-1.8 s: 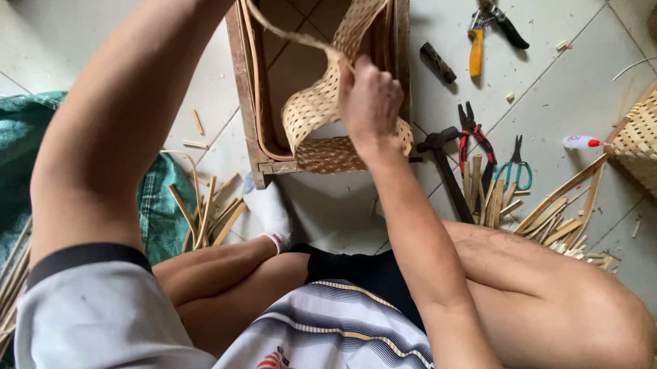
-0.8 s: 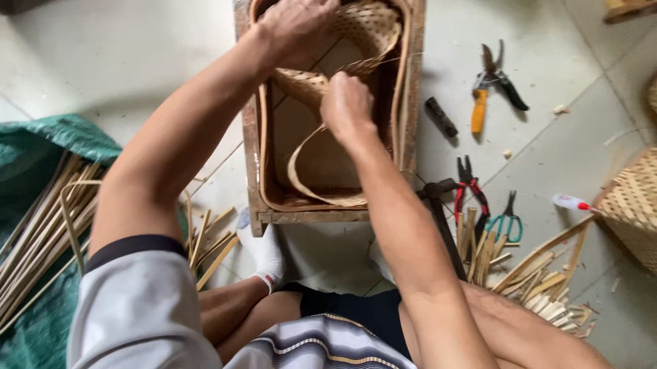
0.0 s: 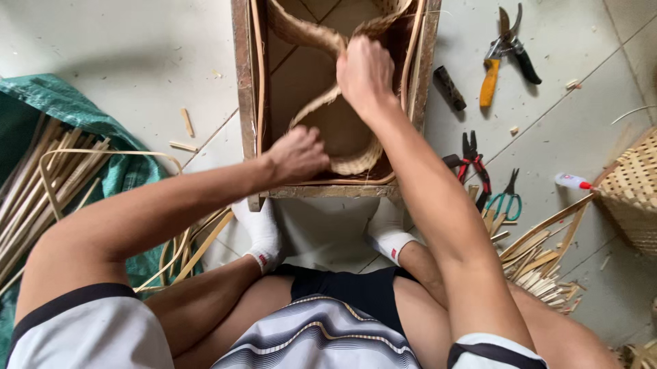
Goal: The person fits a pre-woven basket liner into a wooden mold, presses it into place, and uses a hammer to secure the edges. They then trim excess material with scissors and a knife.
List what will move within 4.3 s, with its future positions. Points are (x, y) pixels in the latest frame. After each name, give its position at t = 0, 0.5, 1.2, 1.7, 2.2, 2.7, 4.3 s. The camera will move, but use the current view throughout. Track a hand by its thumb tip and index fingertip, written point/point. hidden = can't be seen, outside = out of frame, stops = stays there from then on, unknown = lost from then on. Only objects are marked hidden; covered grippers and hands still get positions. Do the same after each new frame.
woven bamboo basket liner: (337, 74) (328, 92) (330, 93) (327, 93) (322, 95) (329, 80) (325, 91)
left hand: (313, 163)/(302, 154) (276, 182)/(257, 184) (289, 171)/(290, 181) (302, 178)/(282, 182) (268, 202)/(275, 173) (271, 87)/(262, 50) unknown
right hand: (346, 54)/(353, 62) (373, 97)/(372, 88) (359, 105)/(363, 106) (374, 120)/(372, 113) (364, 208)/(361, 177) (323, 120)/(329, 110) (402, 24)/outside

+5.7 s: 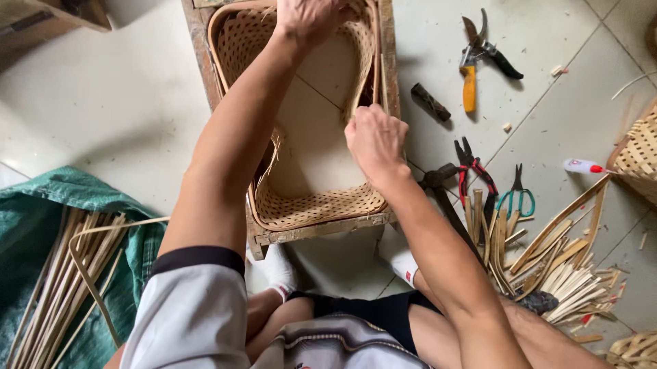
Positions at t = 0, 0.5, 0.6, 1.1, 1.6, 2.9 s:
woven bamboo basket liner: (306, 115) (318, 116) (320, 118) (322, 111) (321, 116) (318, 139)
right hand: (351, 125)/(361, 127) (367, 113)/(371, 117) (367, 114)/(370, 119) (296, 125)/(303, 98) (264, 121)/(259, 107) (372, 180)/(382, 174)

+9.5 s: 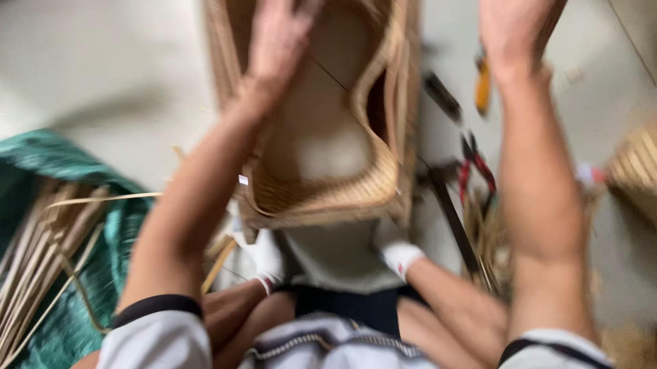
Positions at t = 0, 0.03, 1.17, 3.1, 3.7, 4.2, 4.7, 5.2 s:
woven bamboo basket liner: (320, 97) (319, 95) (307, 85) (307, 92) (316, 88) (331, 79) stops
dark claw hammer: (450, 215) (450, 215) outside (463, 196) (470, 206) stops
left hand: (292, 19)/outside (293, 20)/outside (280, 32)/outside unknown

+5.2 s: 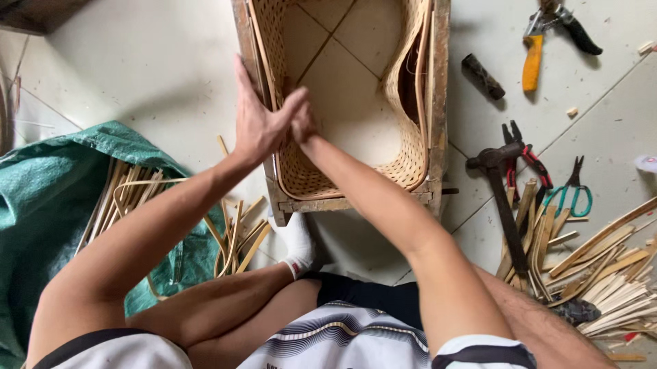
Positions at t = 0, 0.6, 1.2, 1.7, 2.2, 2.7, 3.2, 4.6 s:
woven bamboo basket liner: (347, 82) (339, 97) (344, 86) (336, 94) (330, 90) (336, 94) (338, 86) (340, 96)
left hand: (297, 91)/(232, 53) (277, 112)/(258, 85) (280, 110)/(262, 93) (277, 118)/(240, 87) (364, 63)/(376, 57) (375, 64)/(387, 59) (384, 58)/(398, 56) (382, 67)/(382, 55)
right hand: (301, 93)/(281, 86) (293, 111)/(286, 100) (284, 105)/(266, 112) (297, 108)/(300, 97) outside (359, 54)/(394, 30) (383, 81)/(398, 76) (369, 87)/(421, 56)

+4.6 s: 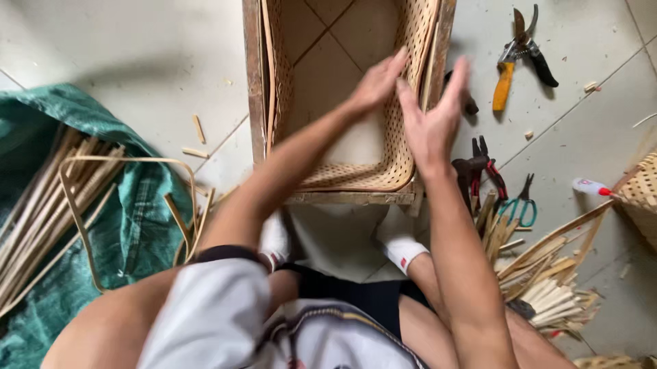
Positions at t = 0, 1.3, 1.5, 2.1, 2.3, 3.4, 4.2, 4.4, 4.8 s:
woven bamboo basket liner: (344, 82) (362, 66) (361, 74) (362, 65) (348, 51) (288, 41) (306, 38) (280, 49) (196, 107)
rectangular wooden mold: (345, 86) (355, 63) (357, 70) (361, 64) (348, 51) (293, 44) (309, 40) (283, 51) (196, 108)
bamboo strip bent into a rectangular hoop: (128, 220) (128, 220) (128, 220) (128, 220) (128, 220) (128, 220) (128, 220) (107, 196) (10, 239)
left hand: (406, 61)/(401, 49) (274, 82)/(254, 42) (279, 86)/(258, 47) (279, 88)/(255, 47) (268, 71)/(244, 36) (358, 113)/(364, 83) (188, 174)/(184, 177) (173, 179)/(172, 176) (133, 210)/(120, 201)
right hand: (406, 79)/(463, 58) (310, 199)/(316, 160) (321, 191)/(319, 176) (322, 193)/(321, 176) (310, 185)/(305, 162) (389, 63)/(372, 56) (354, 131)/(371, 103) (333, 117)/(334, 87) (143, 197)/(111, 194)

